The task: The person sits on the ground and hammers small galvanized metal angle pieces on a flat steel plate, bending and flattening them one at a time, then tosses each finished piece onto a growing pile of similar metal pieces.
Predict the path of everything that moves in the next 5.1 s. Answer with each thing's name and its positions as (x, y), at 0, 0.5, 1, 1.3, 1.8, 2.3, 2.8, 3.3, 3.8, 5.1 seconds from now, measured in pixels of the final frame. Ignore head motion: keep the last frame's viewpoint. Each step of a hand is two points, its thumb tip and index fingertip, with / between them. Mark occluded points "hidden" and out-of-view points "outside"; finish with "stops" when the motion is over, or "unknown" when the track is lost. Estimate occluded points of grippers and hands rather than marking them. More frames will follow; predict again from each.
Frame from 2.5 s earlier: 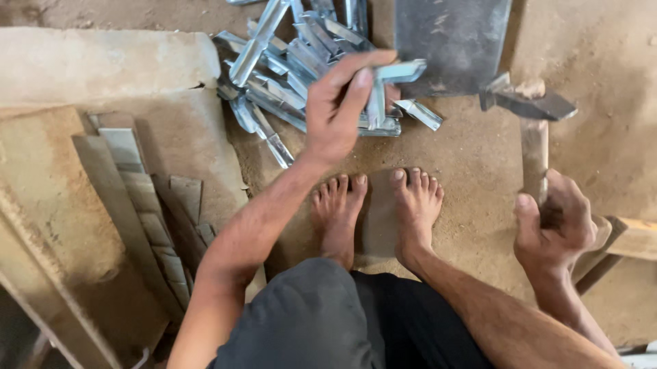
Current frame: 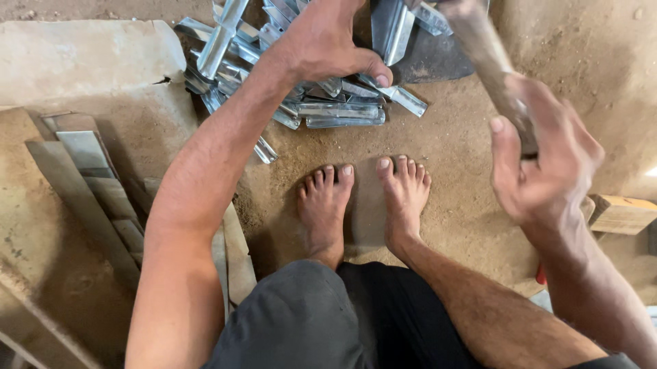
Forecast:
steel hammer with wooden handle: (488, 56) (553, 62) (482, 108) (428, 108) (500, 109) (444, 140) (457, 144) (461, 144) (416, 112) (407, 183)
galvanized metal angle piece: (408, 21) (385, 21) (379, 69) (369, 69) (363, 99) (370, 72) (369, 84) (367, 81) (372, 67) (559, 57)
left hand: (393, 86)/outside (359, 76)/outside (399, 79)/(381, 33) (403, 77)/(373, 3) (379, 109)/(364, 66) (400, 101)/(378, 43) (399, 100)/(377, 38) (386, 99)/(375, 33) (419, 93)/outside (368, 138)/(361, 122)
right hand: (512, 120)/(528, 87) (535, 148)/(569, 121) (496, 172)/(518, 151) (468, 159)/(467, 139) (509, 166)/(525, 152) (479, 186)/(497, 169) (484, 186)/(504, 173) (486, 190)/(508, 177) (463, 169)/(464, 147) (411, 130)/(417, 113)

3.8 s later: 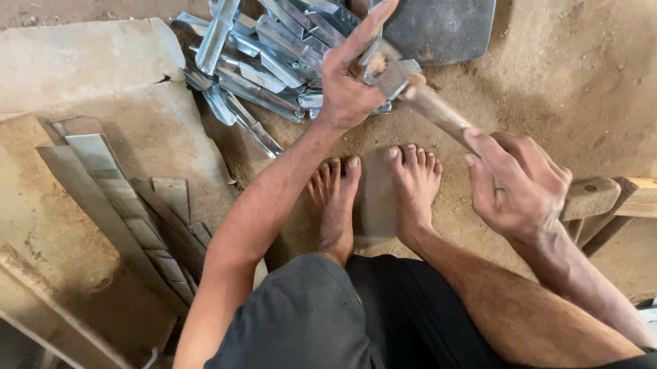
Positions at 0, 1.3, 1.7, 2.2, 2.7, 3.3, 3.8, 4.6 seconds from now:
steel hammer with wooden handle: (426, 100) (420, 175) (420, 175) hidden hidden (407, 162) (462, 119) (452, 98)
galvanized metal angle piece: (380, 56) (581, 34) stops
galvanized metal angle piece: hidden (414, 100) (389, 128) (383, 135) (402, 151) (393, 101) (382, 44) (385, 33)
left hand: (428, 81)/outside (377, 130)/(370, 115) (381, 121)/(385, 95) (382, 103)/(395, 107) (396, 192)/(402, 103) (403, 118)/(368, 47) (388, 78)/(369, 3) (390, 74)/outside
right hand: (478, 158)/(478, 135) (423, 121)/(428, 102) (416, 159)/(414, 144) (393, 160)/(407, 138) (400, 170)/(401, 160) (424, 187)/(438, 165) (486, 173)/(506, 150) (478, 153)/(490, 134)

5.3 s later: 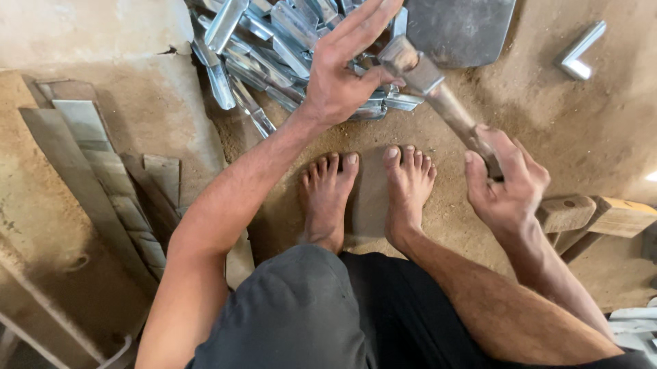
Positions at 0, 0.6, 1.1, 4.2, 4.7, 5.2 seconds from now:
steel hammer with wooden handle: (441, 100) (560, 94) (584, 88) (551, 102) (550, 36) (540, 28)
galvanized metal angle piece: (398, 26) (437, 12) hidden hidden (442, 6) (417, 39)
left hand: (392, 73)/outside (450, 51)/outside unknown
right hand: (475, 157)/(489, 138) (521, 158)/(563, 139) (563, 180)/(613, 142) (533, 142)/(568, 133) (544, 124)/(578, 83) (534, 122)/(568, 80)

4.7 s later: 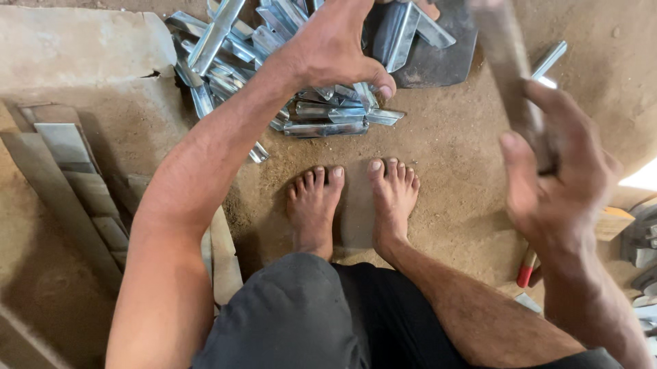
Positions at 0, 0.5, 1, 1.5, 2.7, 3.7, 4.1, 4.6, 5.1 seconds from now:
steel hammer with wooden handle: (505, 56) (496, 49) (464, 114) (413, 136) (423, 123) (399, 180) (399, 180) hidden hidden
galvanized metal angle piece: (411, 29) (389, 58) (370, 85) (373, 81) (365, 73) (526, 45) (542, 38) stops
galvanized metal angle piece: (214, 38) (214, 38) (214, 38) (214, 38) (214, 38) outside (216, 70) (396, 157) (397, 164)
right hand: (508, 137)/(535, 98) (499, 134)/(526, 96) (480, 177)/(504, 149) (458, 184)/(467, 160) (456, 178)/(459, 150) (432, 204)/(433, 191) (419, 179)/(424, 156) (390, 176)/(407, 152) (389, 179)/(401, 172)

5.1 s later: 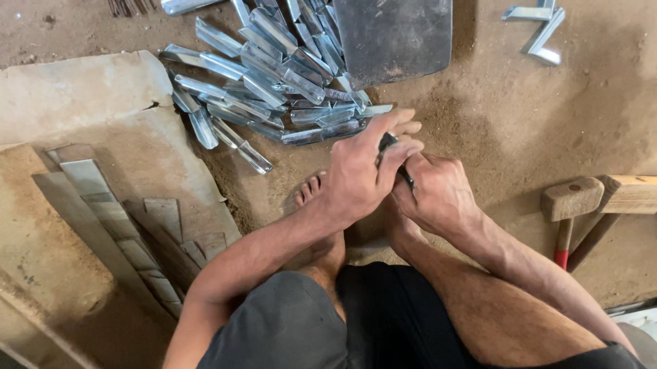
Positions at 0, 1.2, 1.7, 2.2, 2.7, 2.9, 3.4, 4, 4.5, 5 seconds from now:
steel hammer with wooden handle: hidden (404, 167) (438, 116) (429, 120) (413, 113) (421, 94) (528, 103) (541, 89) (527, 82) (543, 55)
galvanized metal angle piece: (395, 159) (369, 97) (357, 56) (359, 52) (355, 48) (359, 59) (379, 30) (400, 54) (402, 90) (384, 28)
left hand: (405, 138)/(404, 112) (376, 116)/(335, 54) (370, 95)/(337, 27) (366, 91)/(344, 23) (359, 84)/(346, 24) (364, 94)/(345, 24) (394, 45)/outside (419, 98)/(415, 15) (411, 131)/(404, 54) (394, 100)/outside
right hand: (394, 175)/(405, 166) (425, 195)/(431, 180) (462, 165)/(477, 136) (449, 160)/(459, 134) (449, 157)/(457, 135) (456, 153)/(462, 129) (502, 160)/(539, 129) (547, 176)/(585, 126) (551, 168)/(579, 115) (532, 136)/(568, 94)

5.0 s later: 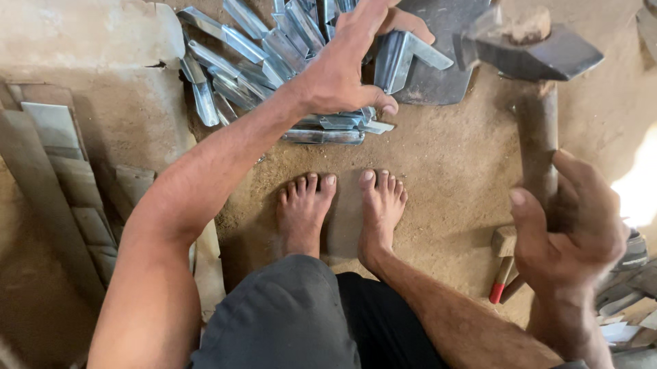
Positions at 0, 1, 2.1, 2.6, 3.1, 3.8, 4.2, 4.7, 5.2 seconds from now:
steel hammer with wooden handle: (536, 113) (474, 118) (502, 128) (475, 83) (485, 82) (410, 137) (447, 127) (413, 176) (405, 138)
galvanized metal angle piece: (408, 53) (400, 60) hidden hidden (411, 54) (376, 94) (370, 89) (369, 102) (375, 90)
left hand: (401, 121)/outside (383, 119)/(415, 10) unknown
right hand: (514, 178)/(552, 149) (479, 162)/(500, 154) (488, 165)/(511, 157) (485, 159)/(503, 130) (486, 155)/(506, 122) (443, 194)/(445, 166) (460, 178)/(474, 156) (446, 215)/(461, 201) (442, 198)/(444, 169)

